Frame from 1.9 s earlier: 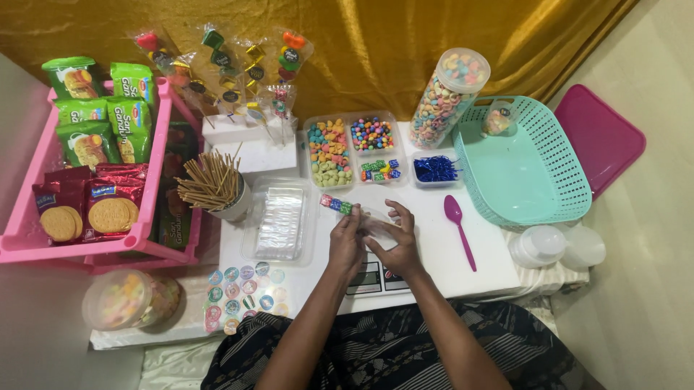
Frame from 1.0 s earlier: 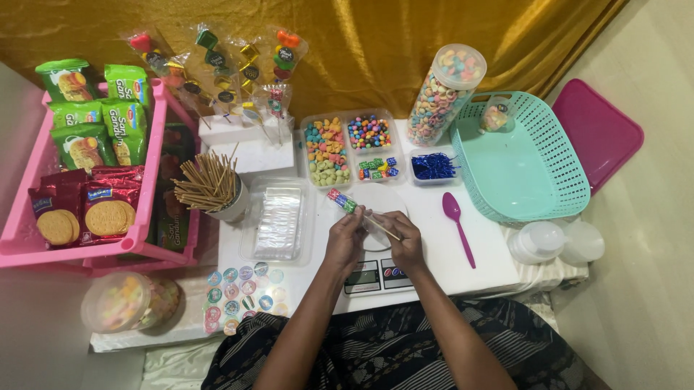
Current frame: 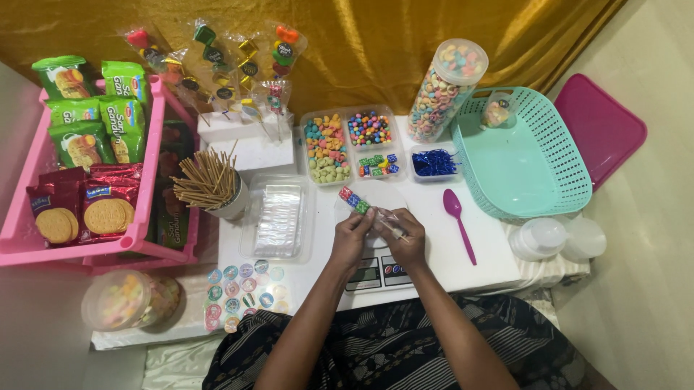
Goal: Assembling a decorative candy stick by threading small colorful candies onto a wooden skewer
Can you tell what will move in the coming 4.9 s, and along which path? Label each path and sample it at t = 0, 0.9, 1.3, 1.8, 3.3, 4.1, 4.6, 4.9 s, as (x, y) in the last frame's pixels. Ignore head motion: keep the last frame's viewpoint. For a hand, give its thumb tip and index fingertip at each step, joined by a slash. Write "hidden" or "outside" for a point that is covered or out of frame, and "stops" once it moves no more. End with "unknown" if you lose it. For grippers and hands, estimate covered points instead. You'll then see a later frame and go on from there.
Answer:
left hand: (374, 209)/(380, 219) (371, 209)/(378, 214) (387, 217)/(389, 231) (389, 222)/(391, 230) (383, 214)/(387, 221) stops
right hand: (375, 224)/(379, 217) (376, 230)/(378, 216) (392, 191)/(381, 191) (362, 190)/(364, 193) (437, 168)/(435, 163) (442, 164)/(441, 162) (444, 158)/(444, 156) (441, 148)/(438, 147)

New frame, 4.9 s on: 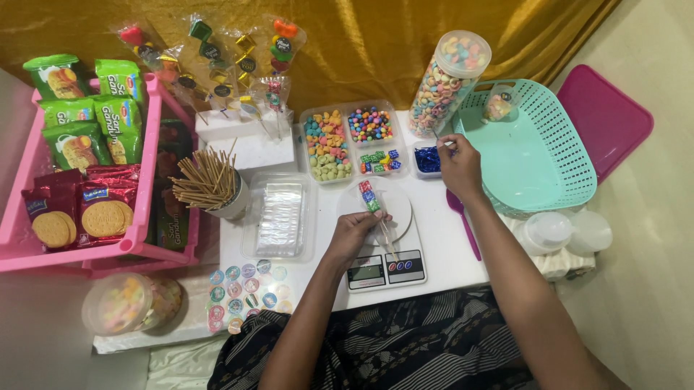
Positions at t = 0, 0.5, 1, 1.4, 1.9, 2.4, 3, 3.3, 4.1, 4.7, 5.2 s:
thin blue twist tie: (442, 144) (384, 209) (430, 147) (431, 148) (393, 186) (380, 212) (386, 211) (385, 212) stops
right hand: (443, 144)/(441, 142) (387, 212)/(385, 210) (434, 150)/(434, 147) (435, 150)/(434, 148) (402, 187)/(397, 182) (386, 214)/(381, 205) (393, 215)/(385, 196) (390, 216)/(383, 199) (391, 213)/(388, 192) (387, 214)/(391, 197) (383, 211)/(387, 204)

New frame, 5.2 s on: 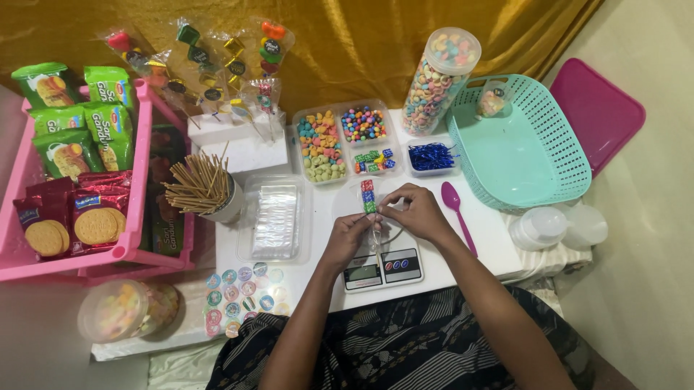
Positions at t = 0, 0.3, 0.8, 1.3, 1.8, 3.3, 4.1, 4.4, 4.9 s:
left hand: (373, 214)/(383, 218) (378, 213)/(387, 220) (378, 213)/(385, 224) (375, 211)/(372, 210) (378, 213)/(377, 208) (364, 208)/(361, 202) (365, 209)/(360, 205) stops
right hand: (377, 210)/(381, 203) (381, 207)/(377, 214) (377, 213)/(374, 208) (375, 209)/(371, 207) (375, 209)/(371, 207) (376, 201)/(369, 203) (377, 201)/(370, 208) (374, 204)/(369, 211) (373, 203)/(365, 203)

